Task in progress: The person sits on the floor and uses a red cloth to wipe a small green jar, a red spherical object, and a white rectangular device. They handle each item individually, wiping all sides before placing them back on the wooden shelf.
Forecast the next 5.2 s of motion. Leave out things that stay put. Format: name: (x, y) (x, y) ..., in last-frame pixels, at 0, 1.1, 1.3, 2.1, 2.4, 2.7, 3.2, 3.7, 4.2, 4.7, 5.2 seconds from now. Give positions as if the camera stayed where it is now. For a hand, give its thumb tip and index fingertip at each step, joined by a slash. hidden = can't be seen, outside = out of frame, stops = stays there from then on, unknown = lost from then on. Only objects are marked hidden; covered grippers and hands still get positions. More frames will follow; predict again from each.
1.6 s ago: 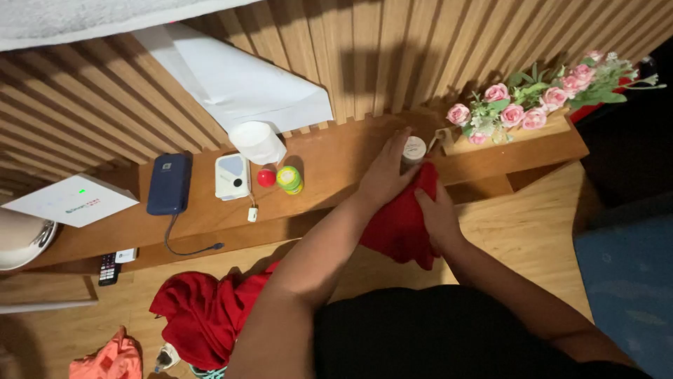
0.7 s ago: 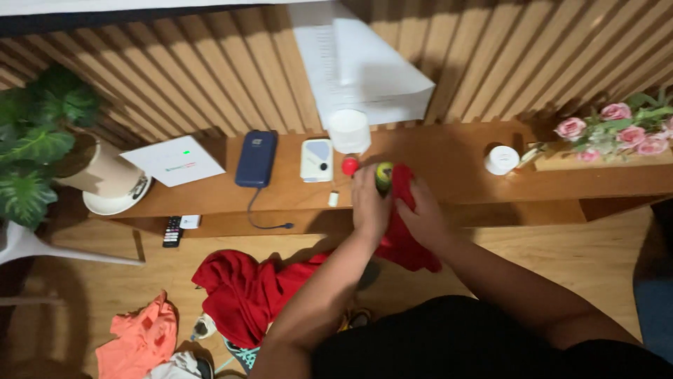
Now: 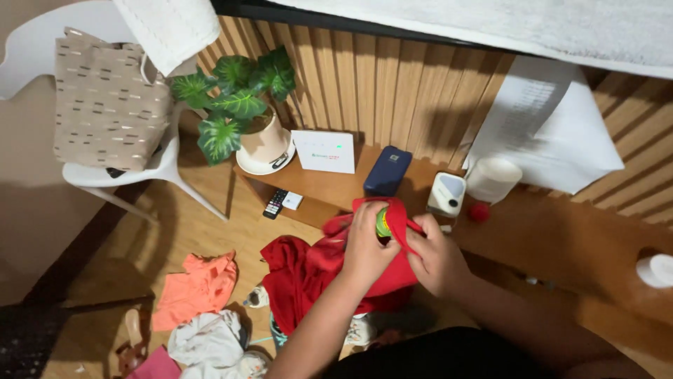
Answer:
red cloth: (393, 253) outside outside outside outside (343, 370) (328, 370) (310, 374) (316, 378) outside (318, 377)
small green jar with yellow label: (384, 222) outside outside outside outside outside (260, 368) outside outside (251, 370) outside
left hand: (393, 239)/(388, 203) outside outside outside outside (315, 373)/(291, 360) (272, 375)/(234, 339) outside/(205, 371) outside/(213, 358) outside/(236, 346) outside/(244, 342)
right hand: (409, 243)/(400, 233) outside outside outside outside (348, 349)/(321, 354) (310, 334)/(293, 334) (310, 340)/(294, 346) (309, 345)/(295, 351) (303, 345)/(293, 355) (308, 340)/(291, 348)

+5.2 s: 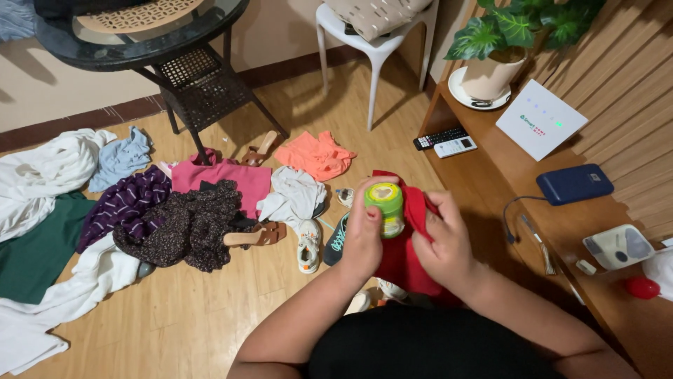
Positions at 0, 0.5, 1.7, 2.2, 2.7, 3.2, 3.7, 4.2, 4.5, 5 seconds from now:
red cloth: (405, 247) (393, 236) (385, 216) (390, 239) (382, 246) (383, 248) (384, 244) (385, 244) (380, 244) (379, 239)
small green jar with yellow label: (385, 207) (372, 201) (357, 189) (359, 191) (356, 193) (351, 197) (360, 194) stops
left hand: (368, 207)/(391, 175) (338, 189)/(359, 174) (331, 184)/(350, 175) (347, 198)/(348, 178) (330, 195)/(339, 168) (338, 195)/(344, 170) (340, 185)/(352, 163) (360, 194)/(356, 175) (329, 186)/(350, 166) (340, 193)/(355, 177)
right hand: (419, 221)/(407, 212) (403, 227)/(392, 215) (383, 227)/(380, 226) (394, 220)/(395, 199) (389, 229)/(382, 212) (391, 227)/(379, 213) (390, 217)/(375, 202) (396, 218)/(382, 204) (386, 229)/(378, 218) (387, 228)/(379, 216)

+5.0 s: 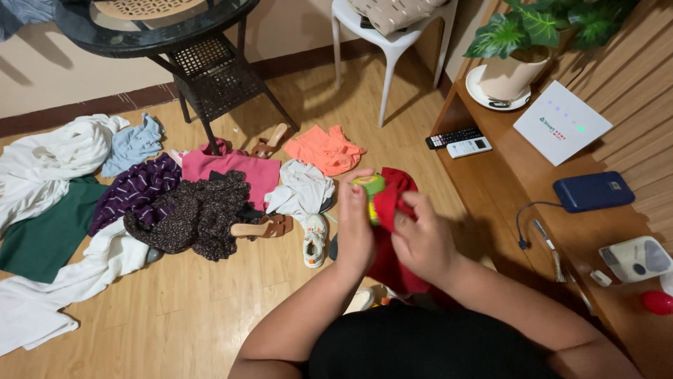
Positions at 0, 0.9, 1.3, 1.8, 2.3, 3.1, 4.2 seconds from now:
red cloth: (387, 237) (399, 227) (385, 240) (395, 251) (396, 260) (397, 219) (390, 242)
small green jar with yellow label: (369, 195) (379, 190) (371, 188) (376, 193) (393, 195) (377, 183) (377, 191)
left hand: (351, 188)/(366, 173) (392, 206)/(390, 167) (376, 193)/(368, 167) (401, 202)/(373, 172) (413, 207)/(390, 174) (371, 186)/(364, 152) (360, 189)/(373, 165)
right hand: (396, 226)/(388, 214) (407, 211)/(393, 203) (390, 231)/(388, 222) (395, 215)/(400, 188) (398, 209)/(390, 199) (395, 218)/(394, 194) (399, 232)/(387, 211)

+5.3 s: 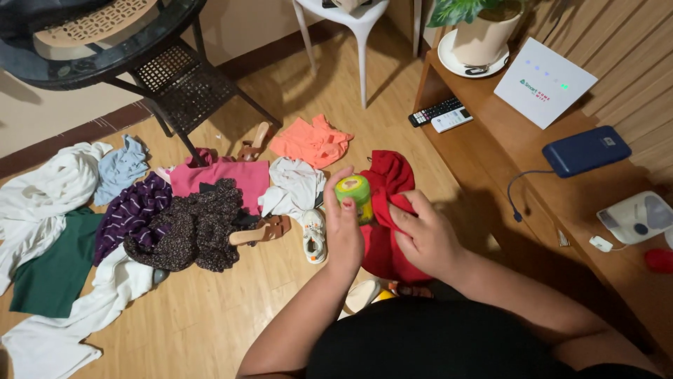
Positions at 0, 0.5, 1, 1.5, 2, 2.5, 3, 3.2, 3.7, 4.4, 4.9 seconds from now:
red cloth: (383, 237) (383, 243) (381, 238) (382, 240) (386, 249) (388, 251) (384, 227) (385, 216) (388, 233) (375, 240) (386, 245)
small green jar with yellow label: (355, 197) (366, 197) (358, 199) (357, 206) (361, 206) (366, 209) (356, 196) (358, 194) (358, 191) (339, 197) (353, 197)
left hand: (340, 198)/(343, 168) (350, 195)/(357, 184) (335, 192)/(356, 178) (326, 191)/(359, 188) (348, 199)/(362, 181) (349, 206)/(366, 183) (330, 182)/(365, 178) (334, 184)/(366, 181) (332, 185)/(362, 177) (314, 189)/(342, 180) (336, 201)/(343, 180)
right hand: (396, 223)/(381, 206) (394, 224)/(379, 208) (390, 231)/(382, 211) (387, 235)/(374, 214) (392, 224)/(377, 200) (398, 226)/(390, 195) (387, 236)/(373, 217) (383, 229)/(374, 222) (390, 221)/(380, 208) (387, 223)/(370, 215) (392, 222)/(378, 199)

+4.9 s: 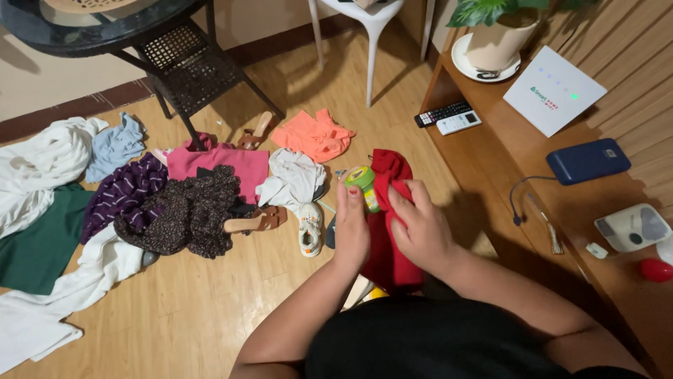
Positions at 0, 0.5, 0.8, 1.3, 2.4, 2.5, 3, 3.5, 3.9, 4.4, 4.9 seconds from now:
red cloth: (389, 237) (388, 238) (387, 235) (381, 237) (379, 242) (381, 242) (331, 230) (237, 213) (361, 207) (387, 356) outside
small green jar with yellow label: (362, 186) (361, 192) (362, 192) (356, 189) (361, 188) (361, 189) (284, 195) (227, 174) (315, 180) outside outside
left hand: (345, 189)/(353, 168) (349, 190)/(358, 169) (344, 189)/(358, 168) (339, 190)/(353, 165) (347, 190)/(361, 167) (348, 190)/(360, 167) (285, 203)/(294, 183) (232, 182)/(256, 157) (310, 174)/(346, 170) (417, 335)/(452, 330) outside
right hand: (396, 214)/(385, 191) (396, 213)/(383, 191) (396, 214)/(384, 192) (389, 217)/(375, 196) (387, 220)/(379, 199) (386, 217)/(385, 190) (335, 223)/(319, 209) (283, 197)/(280, 196) (342, 219)/(343, 217) (434, 376)/(434, 378) outside

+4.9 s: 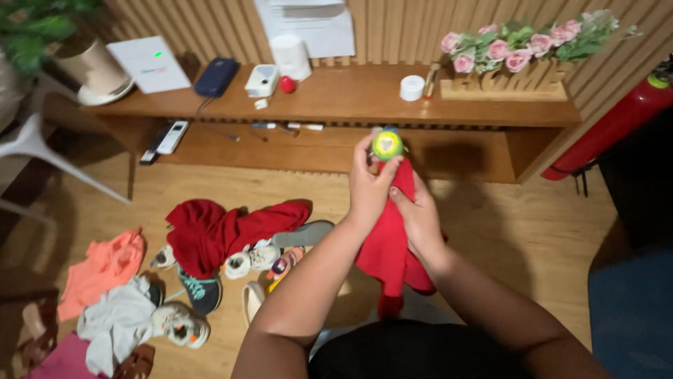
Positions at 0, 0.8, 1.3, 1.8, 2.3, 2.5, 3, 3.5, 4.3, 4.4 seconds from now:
red cloth: (391, 242) (382, 164) (375, 169) (331, 170) (337, 180) (333, 191) (324, 244) (298, 274) (47, 241) (82, 241)
small green jar with yellow label: (387, 146) (385, 90) (386, 84) (386, 84) (386, 84) (386, 84) (386, 84) (386, 84) hidden hidden
small glossy red ball: (287, 84) (287, 84) (287, 84) (290, 93) (316, 130) (310, 142) (293, 179) (271, 227) outside outside
left hand: (403, 157)/(375, 132) (395, 104)/(377, 87) (392, 106)/(370, 85) (308, 104)/(281, 87) (327, 143)/(318, 124) (325, 175)/(318, 150) (321, 215)/(306, 189) (292, 235)/(268, 204) outside outside/(6, 185)
right hand: (388, 188)/(398, 161) (383, 128)/(389, 102) (377, 139)/(385, 114) (333, 141)/(339, 117) (334, 154)/(335, 129) (328, 179)/(318, 156) (311, 222)/(304, 203) (290, 240)/(282, 213) (45, 229)/(52, 217) (78, 223)/(56, 208)

